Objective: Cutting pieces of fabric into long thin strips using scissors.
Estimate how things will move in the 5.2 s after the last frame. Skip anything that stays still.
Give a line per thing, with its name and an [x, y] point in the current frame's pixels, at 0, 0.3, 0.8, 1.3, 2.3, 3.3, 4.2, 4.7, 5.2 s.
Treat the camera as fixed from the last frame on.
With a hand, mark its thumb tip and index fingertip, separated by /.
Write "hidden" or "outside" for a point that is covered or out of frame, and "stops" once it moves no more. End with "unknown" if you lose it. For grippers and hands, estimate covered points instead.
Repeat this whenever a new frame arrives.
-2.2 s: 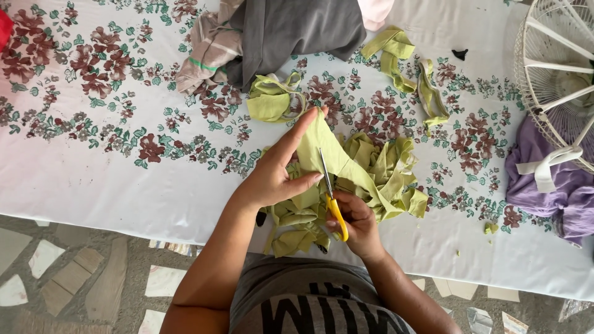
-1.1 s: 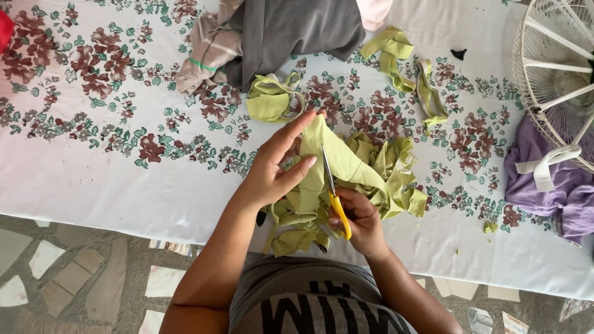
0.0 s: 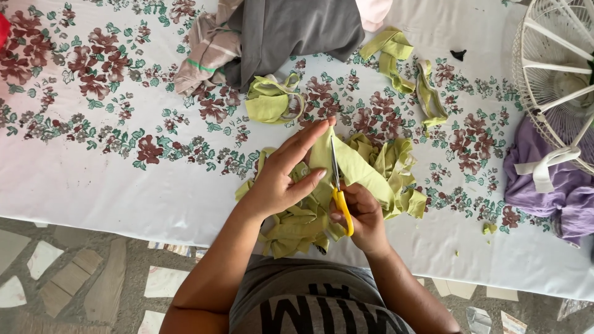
yellow-handled scissors: [338, 189] [338, 188] [338, 186] [335, 181] [338, 113] [343, 112] stops
bunch of green fabric strips: [339, 188] [339, 188] [338, 189] [335, 191] [323, 195] [331, 195] [347, 194] [337, 189] [323, 187]
left hand: [327, 171]/[330, 119] [326, 172]/[328, 121] [330, 176]/[331, 125] [325, 178]/[324, 128] [303, 164]/[302, 122] [293, 180]/[293, 171] [360, 199]/[372, 155] [308, 167]/[309, 172] [190, 120]/[193, 133]
right hand: [333, 216]/[340, 189] [332, 215]/[339, 188] [332, 213]/[339, 185] [331, 205]/[336, 177] [350, 138]/[348, 118] [382, 183]/[377, 175] [395, 177]/[381, 173] [435, 166]/[436, 154] [415, 160]/[413, 147]

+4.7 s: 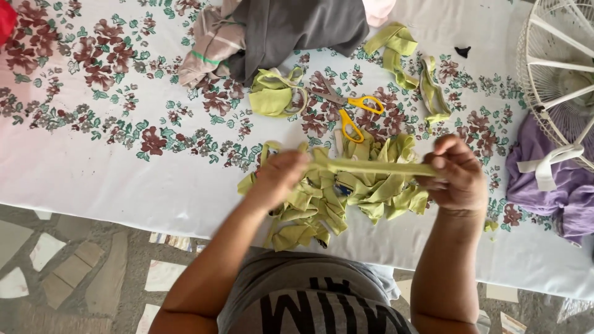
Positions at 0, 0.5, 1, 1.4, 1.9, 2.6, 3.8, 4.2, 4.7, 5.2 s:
bunch of green fabric strips: [339, 184] [324, 181] [335, 185] [327, 187] [330, 186] [337, 186] [335, 189] [338, 187] [323, 184] [328, 184]
left hand: [309, 161]/[311, 167] [190, 112]/[194, 126] [335, 188]/[339, 176] [266, 164]/[268, 167] [269, 171]/[270, 163] [302, 175]/[308, 172] [330, 182]/[338, 156] [307, 168]/[311, 175] [235, 129]/[252, 136] [296, 153]/[303, 147]
right hand: [438, 161]/[440, 148] [417, 155]/[416, 142] [374, 175]/[362, 162] [393, 193]/[381, 175] [417, 171]/[405, 173] [408, 176]/[401, 188] [374, 188]/[368, 180] [396, 188]/[392, 167] [431, 154]/[423, 142] [398, 150]/[394, 147]

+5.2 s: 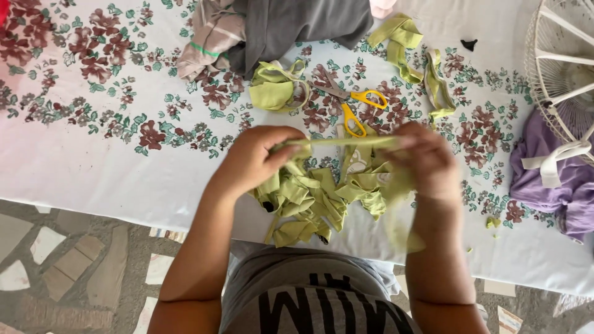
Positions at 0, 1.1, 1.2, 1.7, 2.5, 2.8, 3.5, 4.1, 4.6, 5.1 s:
left hand: [297, 149]/[304, 142] [283, 161]/[297, 161] [305, 175]/[317, 171] [323, 174]/[335, 160] [272, 142]/[284, 153] [177, 113]/[182, 131] [312, 163]/[308, 174] [224, 127]/[224, 131] [263, 165]/[270, 169] [333, 198]/[338, 205]
right hand: [402, 147]/[398, 144] [479, 125]/[461, 137] [388, 164]/[390, 130] [382, 158]/[379, 164] [370, 177]/[368, 172] [406, 179]/[396, 170] [340, 187]/[339, 155] [401, 177]/[392, 170] [425, 185]/[409, 174] [370, 185]/[358, 181]

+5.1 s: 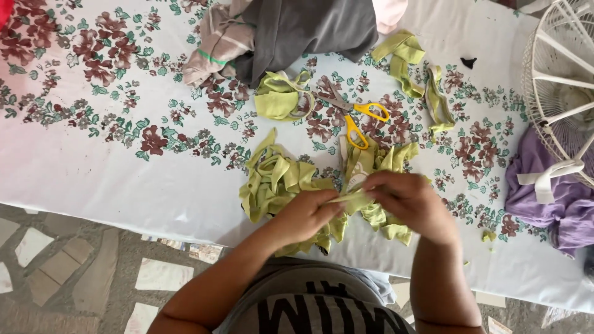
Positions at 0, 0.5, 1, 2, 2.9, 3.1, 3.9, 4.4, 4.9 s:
bunch of green fabric strips: [329, 193] [332, 194] [343, 191] [325, 191] [329, 196] [329, 195] [330, 191] [338, 199] [339, 193]
left hand: [336, 205]/[340, 212] [341, 192]/[349, 185] [314, 186]/[318, 185] [297, 166]/[299, 161] [278, 194]/[300, 163] [327, 200]/[343, 152] [246, 161]/[254, 163] [354, 205]/[361, 186] [354, 242]/[358, 240]
right hand: [373, 194]/[361, 189] [356, 195]/[356, 192] [445, 155]/[445, 151] [329, 181]/[314, 150] [376, 160]/[376, 153] [344, 188]/[341, 179] [402, 167]/[396, 161] [367, 175]/[354, 169] [395, 160]/[394, 146]

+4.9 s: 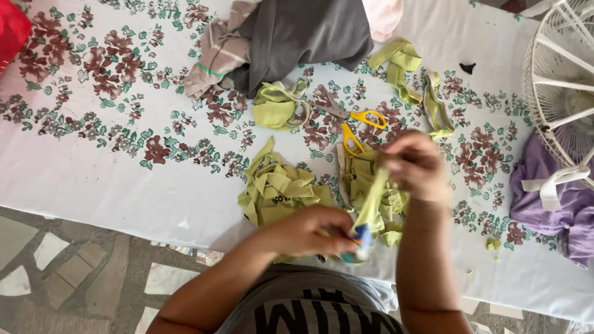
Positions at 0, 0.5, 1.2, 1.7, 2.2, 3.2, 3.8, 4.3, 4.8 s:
yellow-handled scissors: [349, 119] [349, 120] [417, 116] [397, 144] [396, 160] [534, 178] [411, 183] [429, 184] [391, 205]
bunch of green fabric strips: [334, 199] [327, 199] [329, 202] [331, 209] [328, 213] [329, 202] [332, 204] [334, 200] [338, 192]
left hand: [350, 247]/[354, 245] [315, 198]/[315, 183] [311, 195]/[306, 131] [320, 186]/[337, 156] [335, 191]/[354, 171] [253, 158]/[238, 172] [260, 141]/[299, 146] [299, 231]/[306, 165] [347, 241]/[380, 191]
right hand: [390, 166]/[388, 152] [356, 144]/[362, 134] [398, 157]/[417, 121] [360, 189]/[368, 152] [352, 200]/[361, 163] [465, 181]/[505, 161] [363, 197]/[385, 184] [398, 196]/[411, 172] [375, 223]/[378, 197]

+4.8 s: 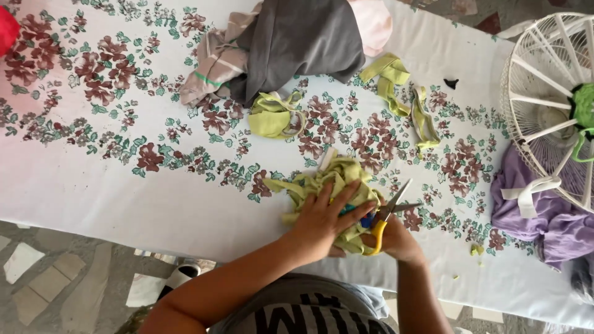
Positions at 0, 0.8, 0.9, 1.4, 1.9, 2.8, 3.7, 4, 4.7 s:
yellow-handled scissors: [384, 215] [364, 232] [378, 225] [345, 182] [501, 129] [370, 132] [363, 170] stops
bunch of green fabric strips: [332, 202] [321, 206] [318, 216] [318, 227] [319, 226] [315, 234] [317, 240] stops
green hem strip with white lining: [424, 118] [424, 118] [424, 118] [424, 118] [427, 148] [433, 161] stops
green fabric scrap with looped trim: [274, 116] [274, 116] [274, 116] [274, 116] [274, 116] [274, 116] [315, 184] [346, 188] [438, 133]
dark gray garment: [300, 45] [300, 45] [300, 45] [300, 45] [300, 45] [300, 45] [300, 45] [300, 45] [321, 68]
left hand: [341, 251]/[375, 202] [312, 219]/[317, 208] [319, 233]/[327, 229] [318, 256]/[319, 251] [327, 252]/[354, 228] [351, 286]/[357, 235] [302, 178]/[310, 176] [331, 190]/[339, 183] [333, 160]/[335, 150]
right hand: [368, 234]/[371, 208] [355, 235]/[359, 218] [351, 241]/[354, 226] [343, 175]/[336, 168] [465, 131]/[482, 120] [371, 133]/[376, 129] [365, 183]/[371, 174] [366, 194]/[346, 155] [379, 132]/[391, 111]

